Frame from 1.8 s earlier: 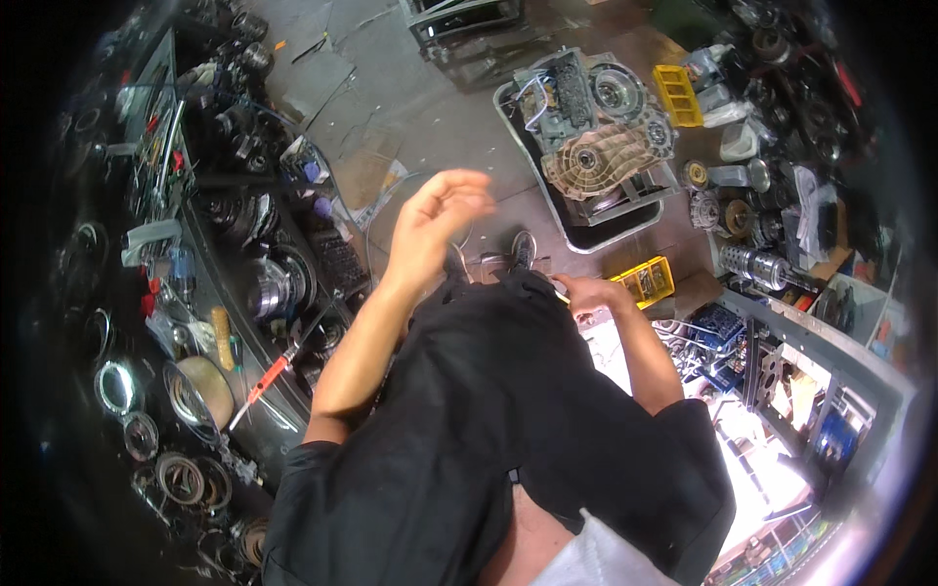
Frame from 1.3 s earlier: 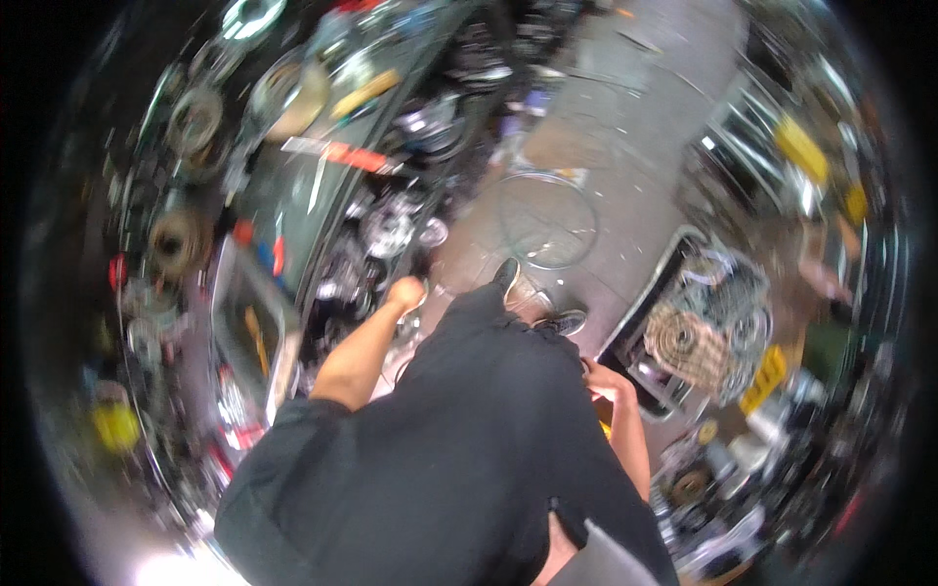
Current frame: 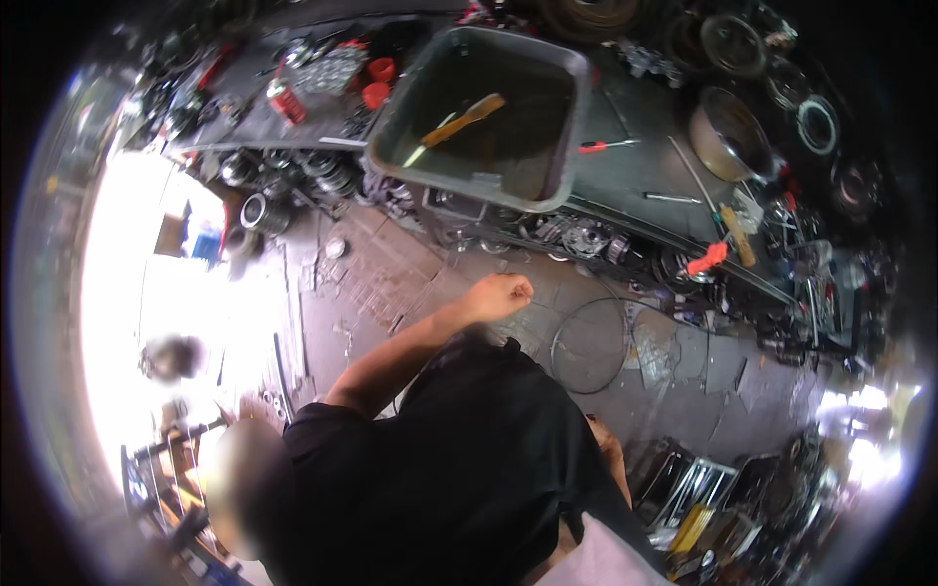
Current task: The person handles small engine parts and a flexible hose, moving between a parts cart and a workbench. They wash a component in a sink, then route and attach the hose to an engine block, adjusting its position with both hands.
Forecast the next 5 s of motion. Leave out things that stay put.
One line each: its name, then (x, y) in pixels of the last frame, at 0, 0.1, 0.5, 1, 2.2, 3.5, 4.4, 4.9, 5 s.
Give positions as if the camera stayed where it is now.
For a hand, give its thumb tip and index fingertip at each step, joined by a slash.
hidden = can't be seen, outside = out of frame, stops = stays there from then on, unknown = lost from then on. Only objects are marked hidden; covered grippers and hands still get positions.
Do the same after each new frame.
thin metal pick: hidden hidden hidden hidden (284, 110) (242, 108) (219, 121) (206, 118) (205, 117)
black and silver solenoid with bracket: hidden hidden hidden hidden (222, 117) (220, 114) (206, 123) (201, 117) (197, 115)
left hand: (527, 299)/(526, 290) (508, 316)/(507, 308) (427, 362)/(425, 354) (342, 349)/(342, 337) (205, 178)/(207, 173) (232, 107)/(231, 112) (216, 124)/(224, 116) (209, 115)/(218, 112) (207, 113)/(214, 109)
right hand: (573, 419)/(570, 423) (565, 428)/(560, 416) (540, 416)/(542, 414) (487, 362)/(481, 369) (286, 120)/(296, 114) (233, 118)/(240, 119) (217, 124)/(225, 119) (200, 126)/(210, 117) (194, 126)/(204, 117)

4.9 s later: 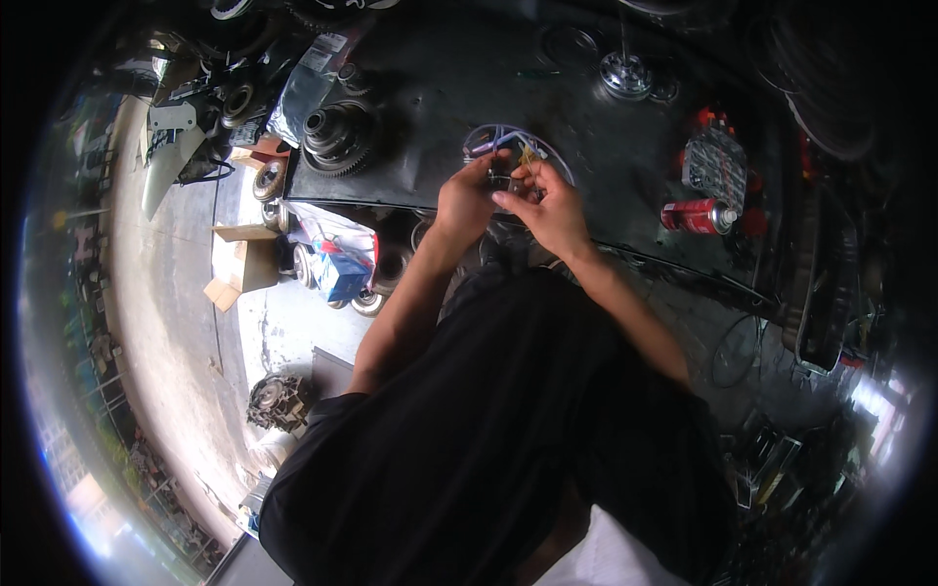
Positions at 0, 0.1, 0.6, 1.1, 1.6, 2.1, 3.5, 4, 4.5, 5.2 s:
purple wiring harness: (513, 146) (523, 146) (518, 144) (534, 154) (540, 155) (539, 159) (522, 169) (548, 206) (554, 208) (561, 164)
thin metal pick: (509, 179) (512, 179) (529, 178) (517, 185) (525, 192) (533, 200) (541, 168) (520, 160) (520, 163) (487, 158)
black and silver solenoid with bracket: (498, 176) (498, 175) (498, 182) (501, 183) (508, 187) (521, 188) (499, 208) (503, 184) (501, 184) (500, 192)
left hand: (480, 158)/(505, 155) (481, 154)/(509, 153) (485, 150)/(514, 155) (490, 147)/(515, 155) (484, 145)/(517, 164) (491, 147)/(514, 173) (482, 154)/(485, 153) (507, 146)/(500, 188) (507, 150)/(491, 191) (500, 161)/(493, 186)
right hand: (500, 195)/(517, 176) (495, 199)/(512, 179) (536, 206)/(529, 175) (534, 211)/(524, 180) (541, 225)/(532, 189) (541, 232)/(538, 194) (530, 197)/(531, 159) (511, 172)/(520, 176) (520, 169)/(516, 173) (503, 172)/(497, 186)

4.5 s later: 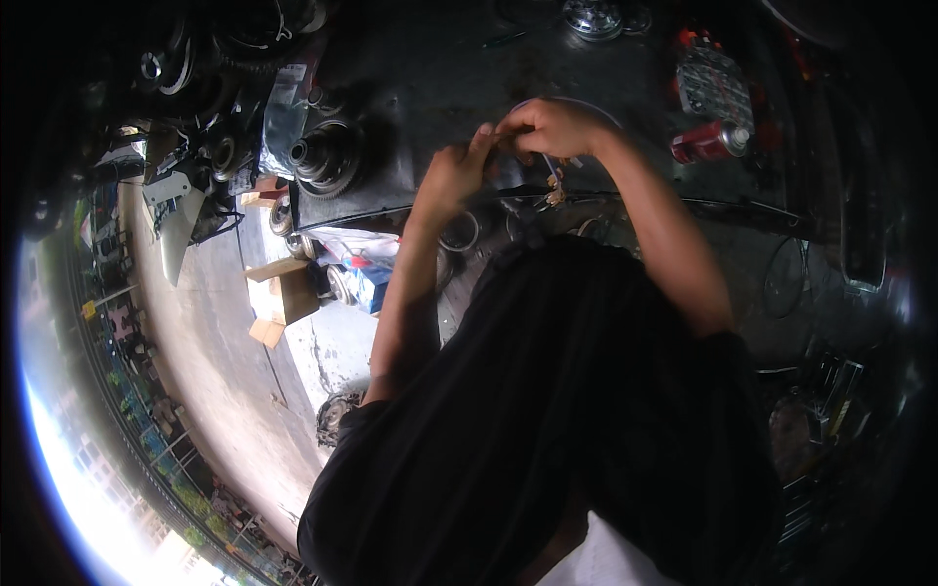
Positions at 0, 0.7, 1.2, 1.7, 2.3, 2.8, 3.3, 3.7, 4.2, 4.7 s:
purple wiring harness: (554, 170) (550, 123) (546, 128) (572, 111) (555, 108) (529, 108) stops
thin metal pick: (507, 133) (473, 138) (531, 84) (619, 95) (597, 137) (623, 145) (640, 124) stops
black and silver solenoid with bracket: (488, 161) (491, 170) (444, 176) (476, 198) (477, 190) (469, 179) (524, 188) (565, 188) (676, 202) (827, 250)
small black solenoid: hidden hidden hidden hidden hidden hidden (715, 34) (735, 77) (763, 185) (835, 265)
left hand: (487, 125)/(486, 170) (485, 137)/(488, 164) (440, 139)/(451, 168) (483, 173)/(481, 185) (475, 163)/(481, 170) (465, 153)/(472, 163) (499, 165)/(526, 181) (546, 198)/(553, 177) (651, 186)/(691, 183) (837, 262)/(835, 237)
right hand: (507, 140)/(505, 145) (493, 147)/(491, 163) (532, 100)/(538, 117) (613, 101)/(607, 96) (596, 146)/(603, 136) (633, 156)/(635, 145) (710, 25)/(712, 24) (688, 18)/(687, 18) (777, 203)/(782, 189) (846, 267)/(848, 253)

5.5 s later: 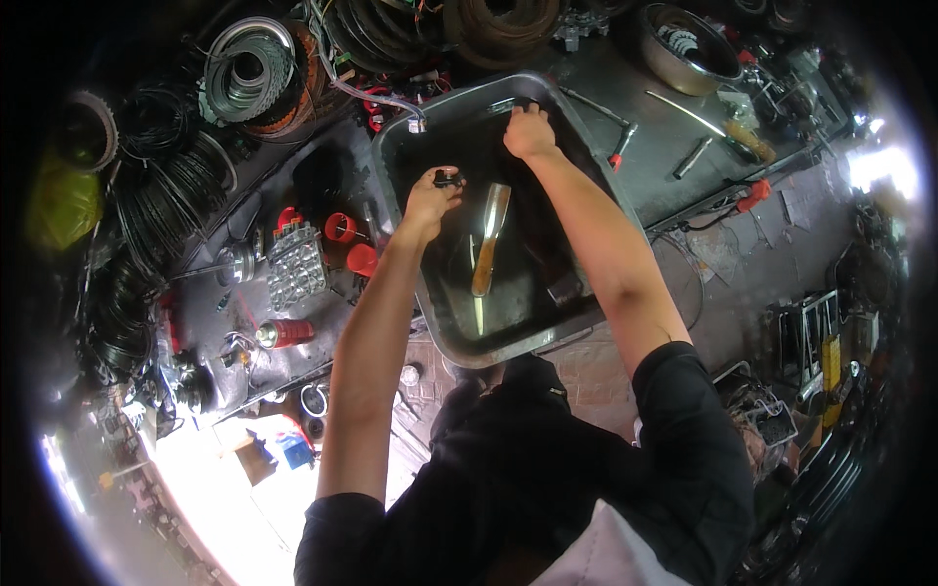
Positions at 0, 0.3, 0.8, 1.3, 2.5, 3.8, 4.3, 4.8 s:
black and silver solenoid with bracket: (447, 179) (441, 175) (456, 176) (450, 178) (448, 167) (455, 176) (482, 185) (472, 232)
small black solenoid: (520, 105) (477, 153) (471, 155) hidden hidden hidden (482, 199) (427, 333)
wooden-handled cleaning brush: (485, 261) (485, 261) (485, 261) (508, 260) (478, 150) (514, 268) (523, 282) (523, 282)
left hand: (455, 186)/(455, 171) (451, 183)/(448, 166) (459, 183)/(459, 166) (455, 177)/(441, 141) (458, 172)/(453, 151) (457, 150)/(465, 149) (505, 209)/(500, 164) (493, 246)/(485, 198)
right hand: (512, 128)/(520, 116) (467, 143)/(470, 144) (471, 137)/(472, 142) (484, 223)/(488, 195) (487, 174)/(482, 147) (541, 278)/(537, 251) (737, 207)/(753, 201) (735, 203)/(740, 198)

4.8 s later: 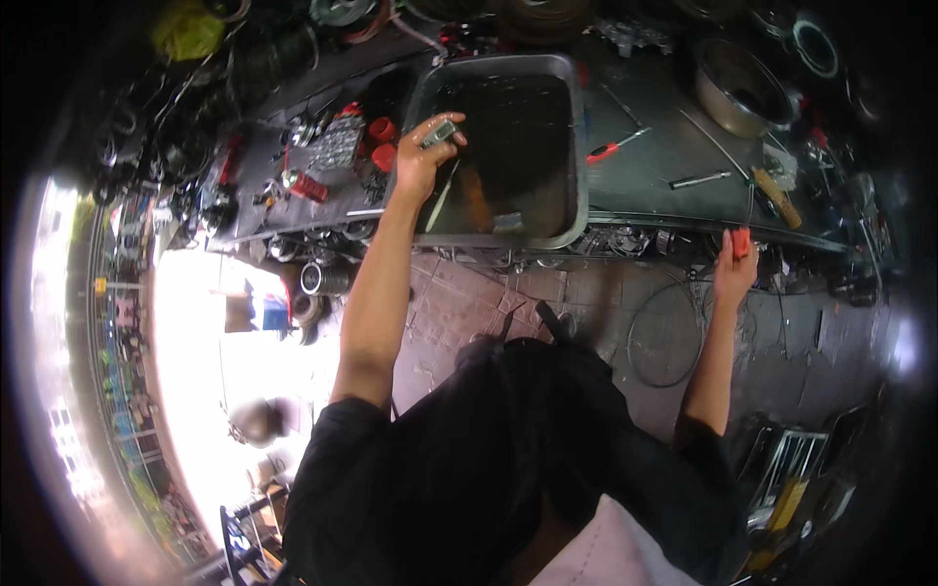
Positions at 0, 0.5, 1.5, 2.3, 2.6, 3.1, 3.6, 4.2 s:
orange air blow gun: (742, 240) (429, 331) (398, 386) (408, 385) (416, 390) (432, 375) (424, 398) (416, 402)
black and silver solenoid with bracket: (437, 135) (335, 286) (367, 365) (379, 371) (378, 372) (367, 374) (364, 366) (370, 361)
small black solenoid: (386, 206) (332, 278) hidden hidden hidden (369, 365) hidden hidden
left hand: (448, 150)/(456, 116) (317, 271)/(326, 273) (353, 354)/(374, 357) (370, 363)/(385, 360) (365, 361)/(373, 348) (356, 361)/(370, 347) (354, 353)/(360, 354) (383, 363)/(377, 356)
right hand: (726, 236)/(735, 235) (440, 337)/(449, 321) (408, 399)/(414, 384) (419, 394)/(436, 391) (424, 392)/(442, 389) (436, 384)/(455, 379) (435, 407)/(438, 390) (427, 417)/(437, 403)

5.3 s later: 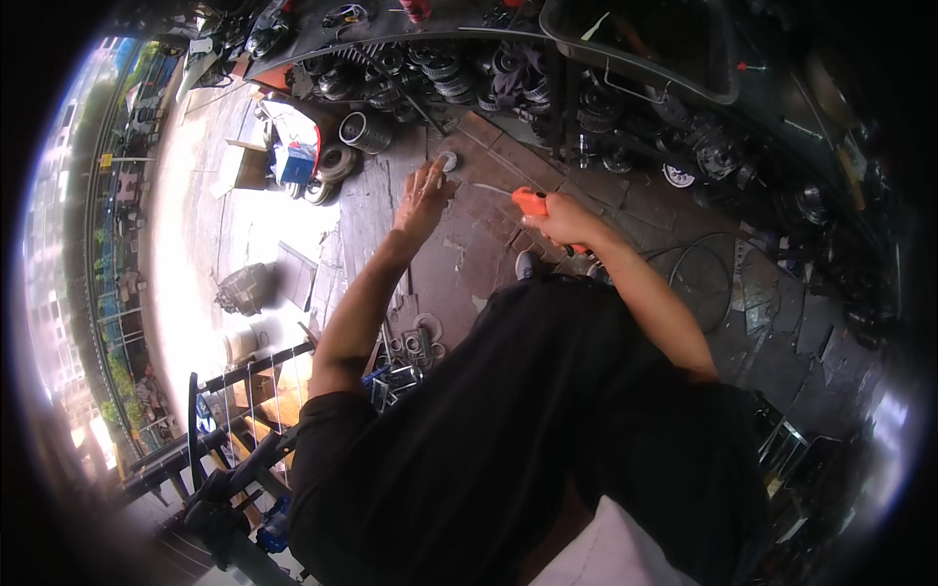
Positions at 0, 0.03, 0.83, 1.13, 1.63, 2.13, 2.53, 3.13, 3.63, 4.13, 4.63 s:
orange air blow gun: (529, 202) (526, 206) (526, 194) (510, 223) (545, 206) (550, 214) (558, 220) (553, 227) (558, 207) (533, 223) (551, 198)
black and silver solenoid with bracket: (441, 185) (441, 184) hidden hidden (452, 178) (459, 187) (470, 196) (465, 186) (468, 178) hidden hidden
left hand: (444, 196)/(451, 188) (445, 196)/(452, 188) (466, 211)/(468, 207) (475, 218)/(485, 202) (464, 182)/(459, 173) (475, 180)/(471, 174) (466, 174)/(462, 169) (455, 167)/(456, 168) (482, 179)/(474, 172) (467, 174)/(476, 175) (480, 166)/(476, 156)
right hand: (525, 232)/(538, 234) (524, 235)/(535, 236) (517, 221)/(534, 215) (511, 229)/(522, 220) (536, 226)/(547, 229) (546, 223)/(552, 220) (553, 232)/(563, 227) (550, 240)/(550, 233) (549, 233)/(555, 218) (534, 239)/(546, 230) (541, 228)/(542, 211)

